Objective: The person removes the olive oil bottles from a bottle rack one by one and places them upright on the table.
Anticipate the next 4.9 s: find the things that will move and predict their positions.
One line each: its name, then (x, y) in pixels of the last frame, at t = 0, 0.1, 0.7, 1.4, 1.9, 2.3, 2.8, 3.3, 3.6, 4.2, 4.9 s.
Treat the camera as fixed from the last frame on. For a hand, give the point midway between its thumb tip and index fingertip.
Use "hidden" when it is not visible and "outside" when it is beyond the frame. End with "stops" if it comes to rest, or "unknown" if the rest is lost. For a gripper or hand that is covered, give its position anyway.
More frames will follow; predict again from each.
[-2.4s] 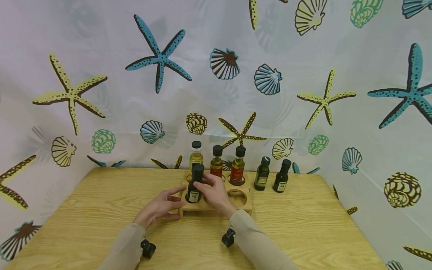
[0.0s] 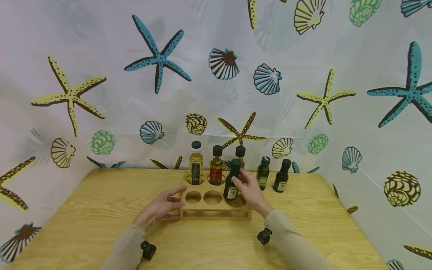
small dark green olive oil bottle: (232, 181) (234, 180) (247, 178) (265, 179) (276, 181) (285, 180) (292, 181) (295, 183) (297, 183) (300, 181) (303, 180)
right hand: (220, 168) (222, 167) (234, 166) (249, 167) (260, 168) (269, 167) (275, 168) (278, 169) (279, 169) (283, 168) (286, 167)

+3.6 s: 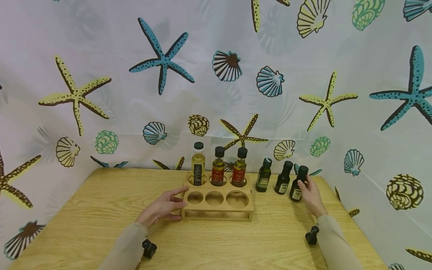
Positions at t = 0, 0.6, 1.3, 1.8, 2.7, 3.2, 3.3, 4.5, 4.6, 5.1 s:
right hand: (281, 171) (285, 170) (288, 169) (287, 169) (288, 172) (276, 174) (275, 174) (243, 173) (240, 173) (232, 163)

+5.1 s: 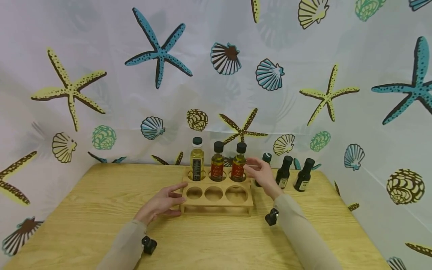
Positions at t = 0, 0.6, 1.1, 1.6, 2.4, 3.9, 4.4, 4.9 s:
red-labeled olive oil bottle: (238, 164) (238, 164) (239, 164) (239, 164) (243, 161) (259, 166) (265, 169) (266, 178)
right hand: (231, 159) (225, 155) (225, 156) (225, 156) (229, 150) (242, 153) (248, 157) (249, 165)

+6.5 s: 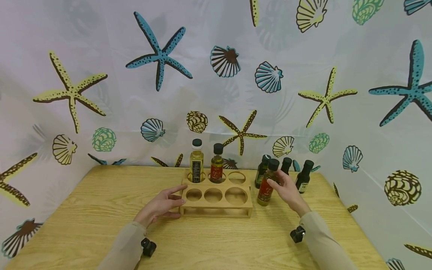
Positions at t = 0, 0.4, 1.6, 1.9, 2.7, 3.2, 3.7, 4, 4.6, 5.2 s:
right hand: (251, 171) (252, 170) (258, 167) (258, 170) (236, 177) (225, 180) (218, 176) (214, 173) (210, 165) (210, 160)

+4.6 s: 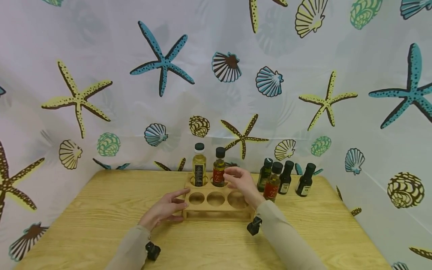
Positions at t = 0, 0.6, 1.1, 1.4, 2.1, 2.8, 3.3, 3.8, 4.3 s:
red-labeled olive oil bottle: (219, 168) (219, 168) (219, 168) (219, 167) (220, 166) (227, 163) (231, 166) (235, 169) (243, 173)
right hand: (212, 169) (212, 163) (208, 160) (207, 161) (209, 158) (214, 153) (218, 155) (222, 158) (229, 161)

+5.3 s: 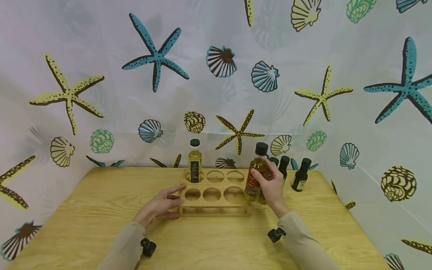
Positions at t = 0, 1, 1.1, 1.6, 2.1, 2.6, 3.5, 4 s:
red-labeled olive oil bottle: (256, 173) (274, 176) (276, 176) (283, 176) (286, 177) (289, 180) (289, 182) (289, 184)
right hand: (240, 160) (257, 161) (259, 161) (265, 162) (269, 163) (272, 166) (273, 170) (274, 172)

